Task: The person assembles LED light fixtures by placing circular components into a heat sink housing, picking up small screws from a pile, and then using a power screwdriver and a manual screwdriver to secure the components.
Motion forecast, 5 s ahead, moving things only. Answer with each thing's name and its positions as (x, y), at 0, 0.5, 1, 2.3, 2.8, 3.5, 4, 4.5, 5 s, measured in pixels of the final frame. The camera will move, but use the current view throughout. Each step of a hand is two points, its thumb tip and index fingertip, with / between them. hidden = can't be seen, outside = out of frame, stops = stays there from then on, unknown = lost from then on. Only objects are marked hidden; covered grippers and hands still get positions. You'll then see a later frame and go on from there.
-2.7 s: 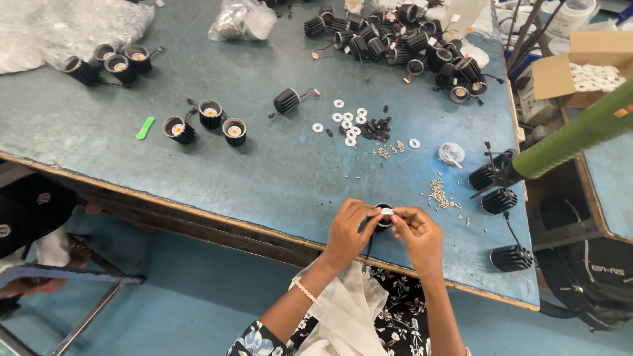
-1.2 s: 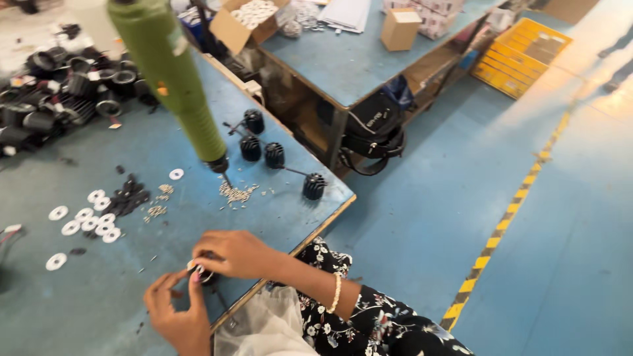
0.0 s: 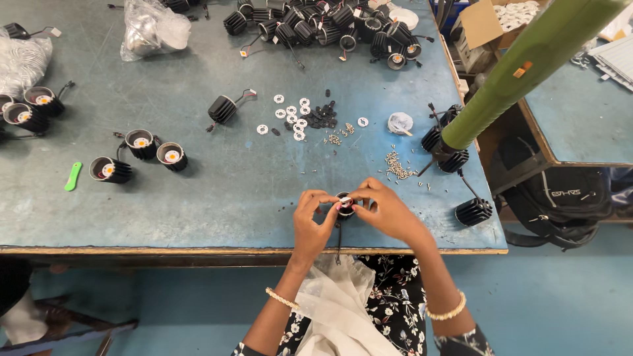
white circular LED holder: (345, 200) (345, 199) (367, 197) (353, 210) (342, 200) stops
right hand: (353, 210)/(347, 200) (349, 201)/(346, 197) (380, 198)/(369, 201) (361, 215)/(360, 207) (349, 203)/(345, 195) (350, 201)/(347, 192) stops

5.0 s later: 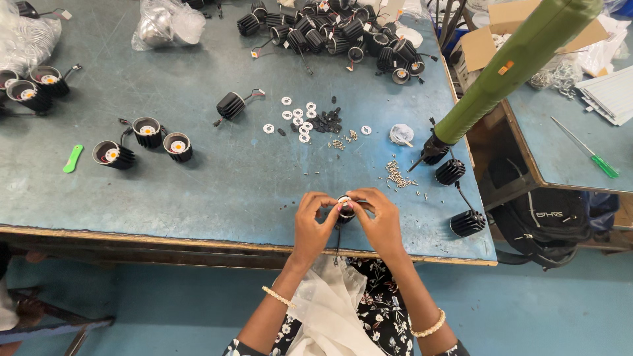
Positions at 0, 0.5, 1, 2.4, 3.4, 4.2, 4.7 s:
black heat sink housing: (345, 211) (345, 211) (345, 211) (346, 209) (361, 216) (374, 267) (368, 257)
white circular LED holder: (345, 201) (344, 202) (346, 203) hidden (362, 213) (379, 265) (372, 255)
left hand: (340, 207)/(336, 205) (340, 206)/(335, 204) (341, 207)/(336, 205) (345, 225)/(345, 209) (369, 237)/(357, 217) (385, 295)/(372, 263) (377, 283)/(366, 254)
right hand: (351, 204)/(350, 193) (350, 206)/(350, 195) (353, 203)/(356, 199) (351, 206)/(348, 206) (370, 240)/(364, 238) (368, 271)/(379, 263) (366, 263)/(370, 241)

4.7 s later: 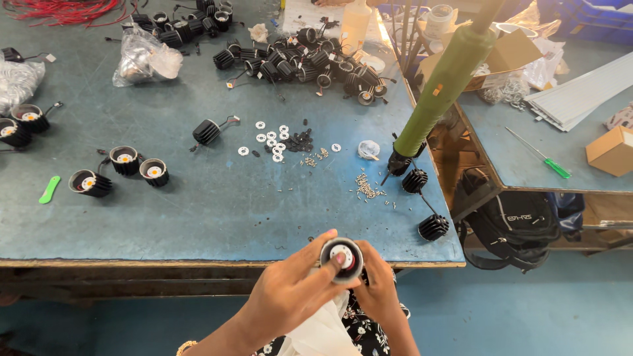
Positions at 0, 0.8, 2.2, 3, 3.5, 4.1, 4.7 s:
black heat sink housing: (342, 261) (336, 239) stops
white circular LED holder: (341, 256) (331, 237) stops
left hand: (348, 283)/(335, 255) (327, 256)/(329, 235) (318, 254)/(327, 237) (320, 251)/(327, 240) (322, 254)/(323, 236) (326, 253)/(330, 235) (328, 260)/(324, 241)
right hand: (345, 269)/(348, 247) (333, 256)/(334, 226) stops

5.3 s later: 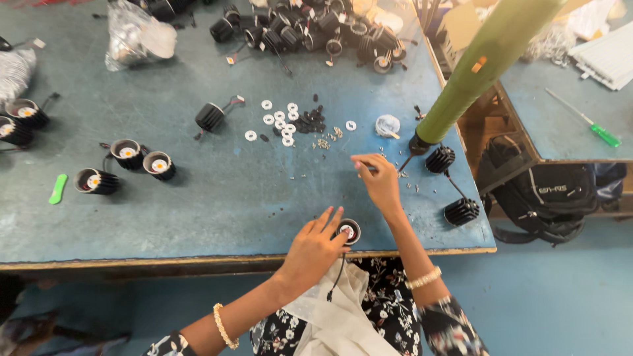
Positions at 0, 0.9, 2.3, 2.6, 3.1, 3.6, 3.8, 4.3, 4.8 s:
green power screwdriver: (482, 64) (482, 64) (482, 64) (482, 64) (496, 58) (453, 100) (445, 134) (379, 198) (369, 192)
right hand: (361, 164)/(357, 159) (344, 134)/(347, 135) (405, 176)/(408, 176) (414, 177)/(420, 181) (404, 186)/(408, 187) (434, 120)/(428, 91) (474, 142)/(420, 132) (433, 194)/(387, 177) (422, 189)/(383, 178)

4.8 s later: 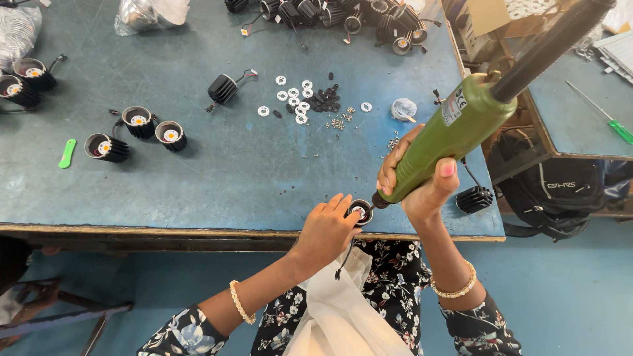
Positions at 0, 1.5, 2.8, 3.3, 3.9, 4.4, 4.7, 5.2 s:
black heat sink housing: (359, 213) (353, 192) (352, 193) (352, 193) (348, 195) (351, 196) stops
white circular LED holder: (358, 213) (352, 190) hidden hidden (348, 193) (351, 195) (354, 201) (355, 201)
green power screwdriver: (445, 138) (586, 124) (615, 153) (589, 147) (585, 128) (552, 129) (526, 141) (503, 141)
left hand: (357, 232)/(355, 214) (363, 212)/(352, 181) (344, 185)/(348, 194) (346, 185)/(348, 195) (363, 204)/(330, 178) (369, 212)/(346, 171) (355, 218)/(355, 196) (350, 217)/(354, 203)
right hand: (452, 165)/(405, 156) (576, 162)/(479, 144) (604, 191)/(476, 144) (578, 186)/(467, 143) (582, 164)/(473, 135) (551, 162)/(463, 139) (523, 172)/(448, 148) (501, 173)/(436, 148)

